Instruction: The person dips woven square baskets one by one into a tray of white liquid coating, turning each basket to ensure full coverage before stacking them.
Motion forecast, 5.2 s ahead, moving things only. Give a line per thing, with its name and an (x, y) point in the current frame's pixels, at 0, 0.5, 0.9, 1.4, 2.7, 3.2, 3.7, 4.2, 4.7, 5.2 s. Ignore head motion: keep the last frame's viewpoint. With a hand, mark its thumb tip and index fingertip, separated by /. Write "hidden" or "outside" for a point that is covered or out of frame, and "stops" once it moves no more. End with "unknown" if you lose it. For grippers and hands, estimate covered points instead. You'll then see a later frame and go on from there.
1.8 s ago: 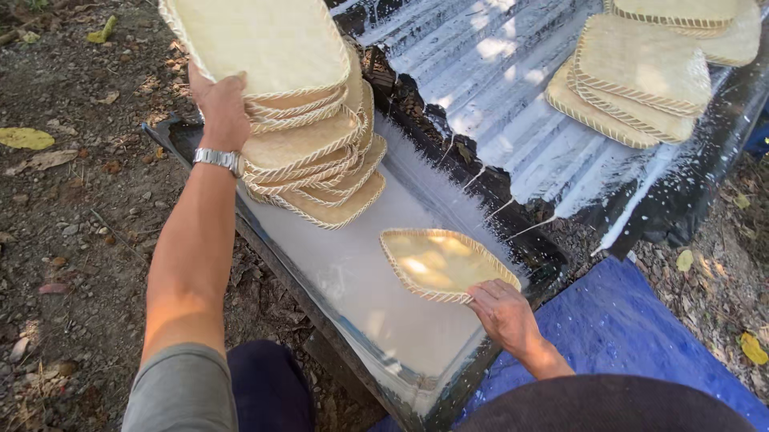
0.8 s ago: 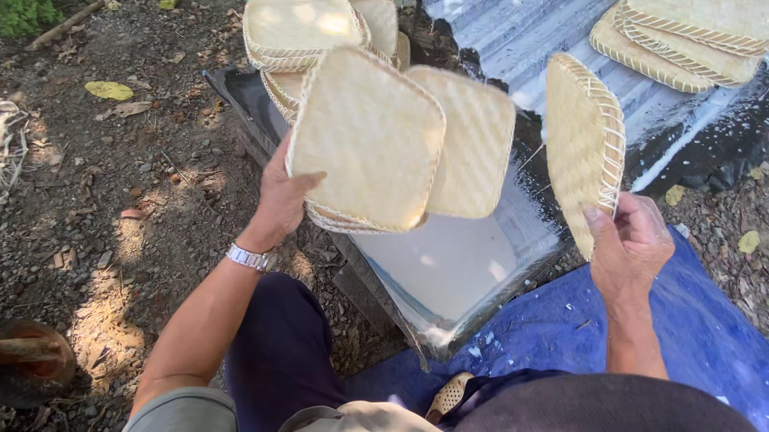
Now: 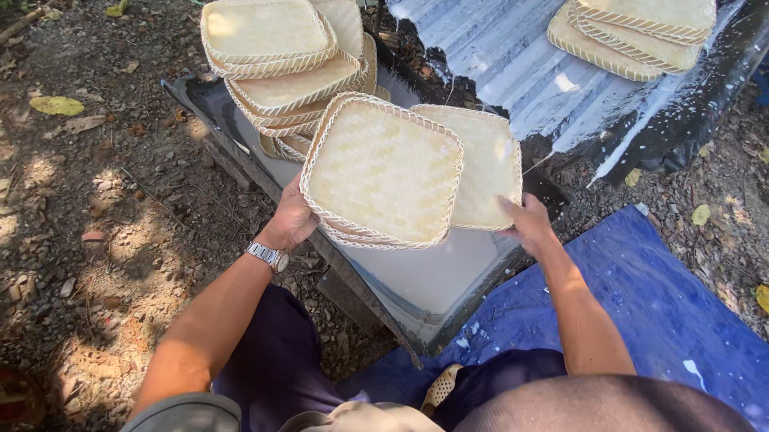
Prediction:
stack of woven square baskets: (380, 174) (359, 185) (350, 191) (337, 183) (416, 191) (411, 215) (413, 235) (395, 234) (406, 239) (400, 232)
single woven square basket: (384, 168) (362, 179) (353, 187) (342, 180) hidden hidden hidden hidden hidden hidden
single woven square basket: (476, 168) (476, 190) (477, 199) (506, 227) (419, 183) hidden hidden hidden hidden hidden
left hand: (326, 180)/(331, 161) (306, 184)/(312, 170) (292, 187)/(300, 172) (281, 183)/(286, 167) (361, 177)/(376, 181) (386, 185)/(391, 198) (382, 191)/(384, 209) (369, 202)/(367, 207) (379, 206)/(348, 194) (385, 198)/(350, 190)
right hand: (502, 199)/(502, 193) (514, 217)/(516, 206) (520, 226)/(518, 214) (557, 256)/(553, 245) (464, 212)/(453, 204) (457, 225)/(456, 233) (448, 244)/(451, 258) (424, 241)/(425, 255) (433, 232)/(458, 218) (436, 241)/(446, 250)

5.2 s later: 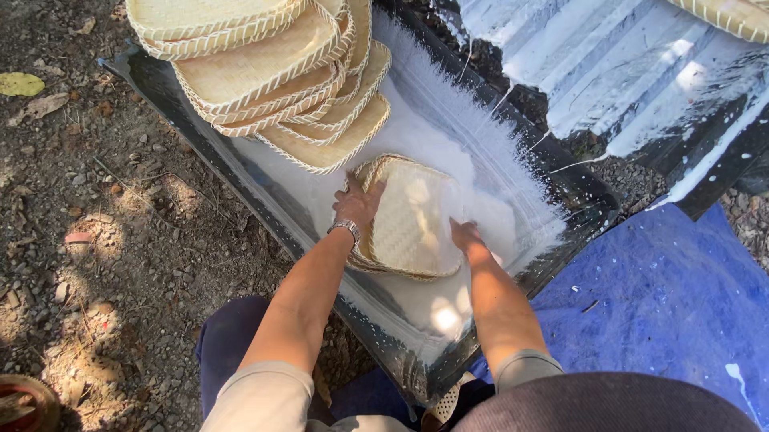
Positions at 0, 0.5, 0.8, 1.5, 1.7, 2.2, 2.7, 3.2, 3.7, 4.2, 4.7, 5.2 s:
stack of woven square baskets: (405, 217) (401, 226) (413, 228) (404, 224) (404, 226) (431, 191) (414, 197) (438, 223) (422, 220) (419, 226) (425, 219) (431, 205)
left hand: (385, 184)/(345, 173) (357, 201)/(357, 186) (367, 190)/(363, 201) (368, 186)/(349, 193) (367, 201)/(365, 195) (389, 203)/(377, 208) (378, 197)/(367, 200) (387, 191)/(395, 202) (388, 209)/(374, 218) (386, 213)/(379, 218) (396, 205)/(382, 205) (418, 187)/(392, 167)
right hand: (446, 223)/(458, 230) (441, 214)/(428, 224) (459, 204)/(438, 226) (438, 228)/(423, 229) (441, 228)/(427, 231) (457, 193)/(484, 175) (428, 208)/(462, 162) (476, 227)/(468, 221) (391, 237)/(408, 210) (384, 245)/(398, 218) (387, 253)/(388, 226) (449, 227)/(465, 212)

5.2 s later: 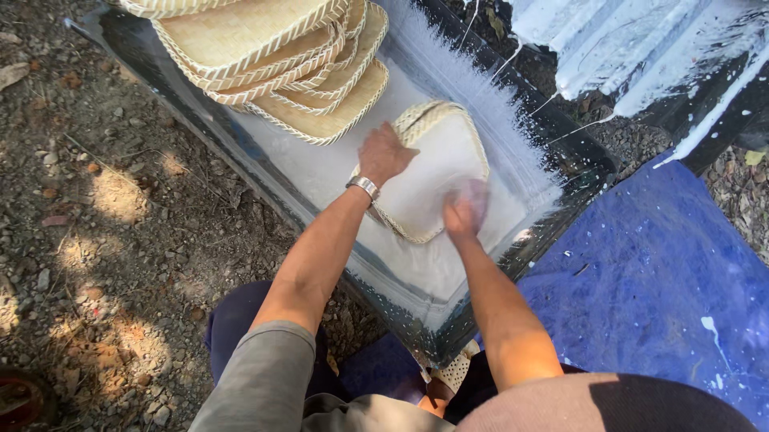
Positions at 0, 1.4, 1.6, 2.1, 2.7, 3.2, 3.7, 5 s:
stack of woven square baskets: (430, 170) (411, 185) (397, 166) (409, 159) (427, 155) (442, 172) (441, 192) outside
left hand: (417, 150)/(390, 130) (386, 158)/(376, 127) (382, 151)/(376, 121) (375, 149)/(369, 120) (382, 150)/(365, 112) (377, 145)/(360, 105) (370, 139)/(348, 102) (359, 130)/(339, 98)
right hand: (448, 193)/(463, 177) (447, 194)/(436, 195) (410, 192)/(402, 189) (450, 167)/(447, 165) (478, 170)/(509, 112) (499, 210)/(536, 147) (501, 224)/(511, 167) outside

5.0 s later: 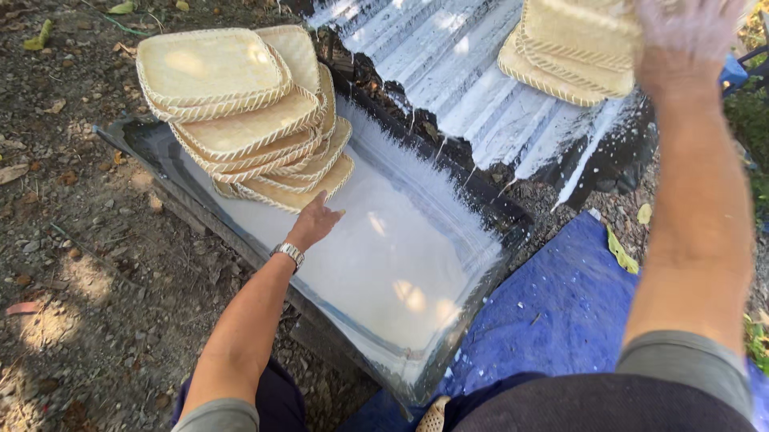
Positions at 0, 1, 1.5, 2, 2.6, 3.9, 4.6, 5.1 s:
stack of woven square baskets: (585, 24) (579, 59) stops
stack of woven square baskets: (214, 74) (214, 74) (184, 75) (199, 79) (314, 164) (414, 257) (376, 285) (392, 252)
left hand: (342, 216)/(325, 194) (243, 185)/(246, 192) (152, 82)/(133, 91) (171, 103)/(158, 98) (269, 190)/(255, 174) (345, 250)/(345, 239) (359, 235)/(350, 229) (357, 232)/(346, 243)
right hand: (632, 60)/outside (331, 155)/(342, 147) (282, 111)/(303, 93) (303, 138)/(317, 120) (404, 193)/(385, 177) (431, 234)/(452, 206) (406, 265)/(406, 281) (427, 256)/(431, 254)

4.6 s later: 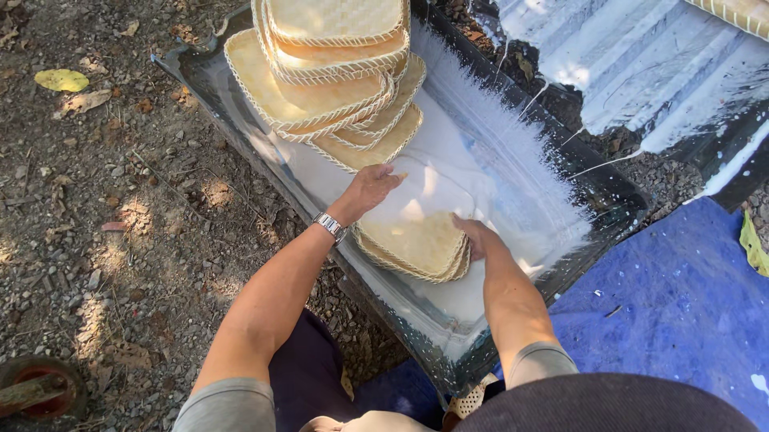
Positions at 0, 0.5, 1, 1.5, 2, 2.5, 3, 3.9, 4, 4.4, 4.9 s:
stack of woven square baskets: (415, 234) (438, 201) (443, 205) (433, 199) (456, 180) (448, 194) (480, 188) outside outside stops
left hand: (401, 178)/(393, 170) (398, 175)/(385, 186) (396, 175)/(387, 182) (392, 173)/(387, 180) (385, 169)/(379, 175) (382, 169)/(367, 178) (385, 171)/(367, 181) (385, 165)/(375, 167) (382, 158)/(372, 162) (328, 123)/(324, 119) (278, 109)/(233, 109)
right hand: (452, 216)/(449, 233) (477, 210)/(482, 209) (465, 220)/(473, 227) (456, 224)/(453, 223) (480, 190)/(502, 186) (476, 197)/(496, 175) (520, 199)/(550, 171) unknown

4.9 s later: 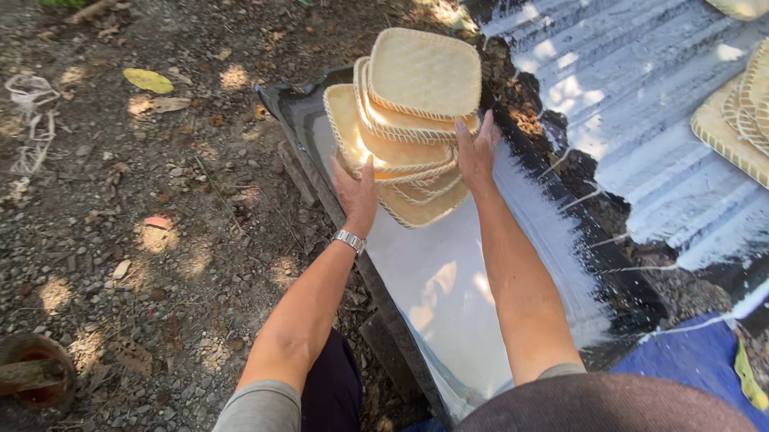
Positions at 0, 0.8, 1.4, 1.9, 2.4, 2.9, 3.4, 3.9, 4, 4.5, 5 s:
stack of woven square baskets: (421, 82) (467, 133) (497, 211) (526, 241) (499, 260) (510, 262) (529, 295) (492, 288) (481, 287) (487, 277) (500, 285)
left hand: (369, 162)/(329, 152) (369, 161)/(330, 147) (440, 205)/(440, 182) (454, 214)/(459, 203) (455, 212)/(461, 217) (464, 228)/(476, 228) (457, 227)/(448, 234) (452, 225)/(445, 213) (451, 224)/(445, 213) (457, 225)/(448, 213) (463, 232)/(457, 217)
right hand: (450, 128)/(484, 111) (460, 201)/(467, 190) (500, 294)/(519, 254) (594, 261)/(584, 259) (549, 268)/(549, 263) (531, 290)/(529, 271) (562, 293)/(590, 278) (515, 289)/(531, 295) (504, 296)/(509, 305) (509, 310)/(508, 317) (507, 315)/(518, 332)

